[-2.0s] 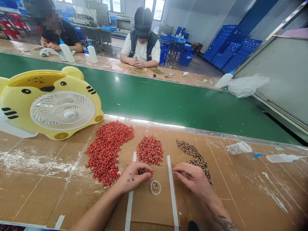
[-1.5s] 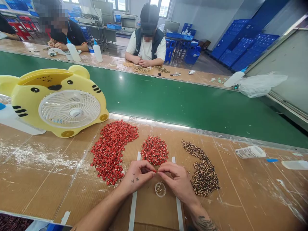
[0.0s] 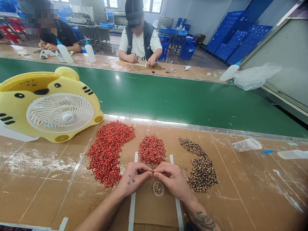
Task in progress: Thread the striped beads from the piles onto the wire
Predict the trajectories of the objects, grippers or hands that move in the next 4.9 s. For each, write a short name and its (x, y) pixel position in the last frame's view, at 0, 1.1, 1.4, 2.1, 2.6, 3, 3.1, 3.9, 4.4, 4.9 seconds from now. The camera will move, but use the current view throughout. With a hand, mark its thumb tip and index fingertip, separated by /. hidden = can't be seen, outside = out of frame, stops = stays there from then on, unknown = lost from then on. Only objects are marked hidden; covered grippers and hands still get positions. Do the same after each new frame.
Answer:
thin wooden stick: (158, 186) (158, 186) (158, 186) (156, 186) (157, 187) (157, 190) (158, 187) (160, 173) (159, 173) (160, 187)
left hand: (152, 174)/(154, 176) (123, 166)/(125, 167) (121, 177)/(124, 178) (131, 179)/(128, 184) (148, 168)/(150, 169) (152, 176)/(153, 174) (152, 175)/(153, 173) (155, 177)/(155, 176) stops
right hand: (154, 173)/(152, 176) (164, 176)/(163, 178) (161, 180)/(161, 184) (159, 184)/(158, 187) (161, 186)/(162, 191) (161, 187)/(162, 192) (160, 186)/(161, 191) (166, 171)/(164, 175) (167, 170)/(169, 178) (185, 164)/(183, 167)

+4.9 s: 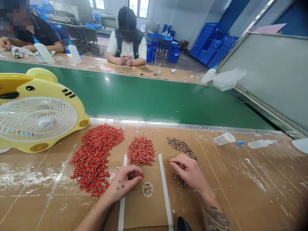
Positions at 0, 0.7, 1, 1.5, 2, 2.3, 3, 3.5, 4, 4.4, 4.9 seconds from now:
black and gold striped bead: hidden (160, 169) (143, 170) (142, 173) (142, 172) (144, 174) (143, 170) hidden hidden hidden hidden
left hand: (142, 178)/(142, 178) (140, 179)/(143, 179) (138, 173)/(143, 173) (139, 174)/(143, 175) (140, 174)/(142, 175) (141, 176)/(142, 178) (140, 173)/(142, 170) (141, 154)/(144, 151) (95, 186)/(100, 184) (106, 187)/(112, 186) (110, 182)/(114, 182)
right hand: (171, 162)/(169, 165) (162, 169)/(160, 172) (146, 171)/(143, 174) (146, 174)/(143, 177) (144, 173)/(141, 175) (144, 174)/(142, 179) (147, 170)/(144, 173) (157, 162)/(154, 164) (154, 188)/(154, 190) (152, 187)/(154, 191) (151, 186)/(154, 190)

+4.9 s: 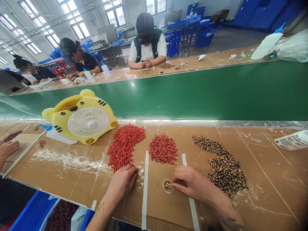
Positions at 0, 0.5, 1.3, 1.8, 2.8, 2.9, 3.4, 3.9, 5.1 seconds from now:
thin wooden stick: (168, 185) (167, 185) (167, 186) (166, 186) (171, 173) (169, 172) (168, 170) (171, 184) (168, 184)
left hand: (134, 172)/(138, 173) (135, 170)/(136, 174) (144, 167)/(145, 169) (140, 166)/(144, 169) (161, 169)/(162, 169) (161, 169)/(162, 169) (160, 170)/(164, 171) (161, 170)/(162, 171) (160, 172)/(161, 171)
right hand: (172, 183)/(174, 188) (168, 184)/(172, 188) (167, 184)/(170, 188) (168, 182)/(173, 188) (176, 171)/(178, 178) (174, 169)/(176, 176) (172, 168)/(174, 174) (170, 177)/(181, 185) (211, 157)/(209, 159)

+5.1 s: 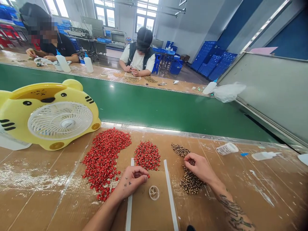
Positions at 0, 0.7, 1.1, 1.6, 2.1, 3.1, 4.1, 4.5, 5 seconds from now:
left hand: (148, 179)/(148, 178) (146, 173)/(146, 173) (145, 174)/(148, 174) (145, 174)/(148, 175) (146, 176)/(149, 178) (144, 169)/(147, 171) (120, 174)/(121, 178) (130, 168)/(132, 171) (145, 176)/(145, 175)
right hand: (187, 162)/(185, 164) (152, 173)/(152, 173) (150, 174)/(149, 175) (149, 174)/(148, 176) (150, 176)/(149, 179) (157, 169)/(154, 168) (156, 187)/(155, 187) (156, 190)/(156, 192) (158, 192)/(160, 196)

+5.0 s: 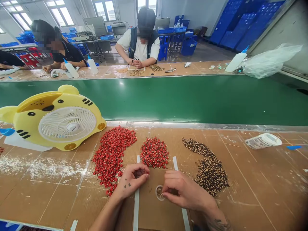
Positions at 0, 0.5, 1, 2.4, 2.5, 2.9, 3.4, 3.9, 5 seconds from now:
thin wooden stick: (161, 193) (160, 190) (160, 191) (159, 178) (159, 177) (158, 178) (162, 191) stops
small red bead: (148, 173) (151, 180) (149, 176) stops
left hand: (149, 176)/(150, 174) (153, 183)/(152, 180) (150, 178)/(149, 175) (153, 180)/(152, 177) stops
right hand: (164, 193)/(166, 198) (162, 189)/(166, 195) (161, 190)/(165, 195) (166, 178)/(165, 182) (166, 177)/(165, 182) (164, 176)/(168, 184) (163, 184)/(173, 192) (195, 173)/(193, 176) (192, 179)/(188, 182)

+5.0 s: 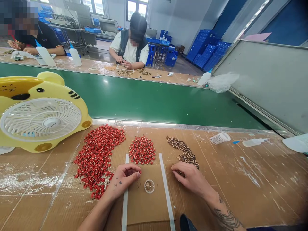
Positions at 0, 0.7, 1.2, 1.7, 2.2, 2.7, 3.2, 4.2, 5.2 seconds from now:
left hand: (142, 175)/(140, 173) (141, 173)/(141, 173) (140, 173)/(143, 174) (141, 174)/(142, 175) (141, 173)/(142, 175) (144, 155)/(149, 156) (108, 182)/(113, 185) (118, 178)/(122, 182) (141, 165)/(140, 162)
right hand: (175, 171)/(172, 174) (144, 171)/(144, 173) (144, 172)/(143, 175) (144, 172)/(142, 176) (144, 171)/(142, 175) (158, 161)/(154, 159) (152, 178)/(152, 179) (149, 180)/(150, 183) (153, 184)/(158, 186)

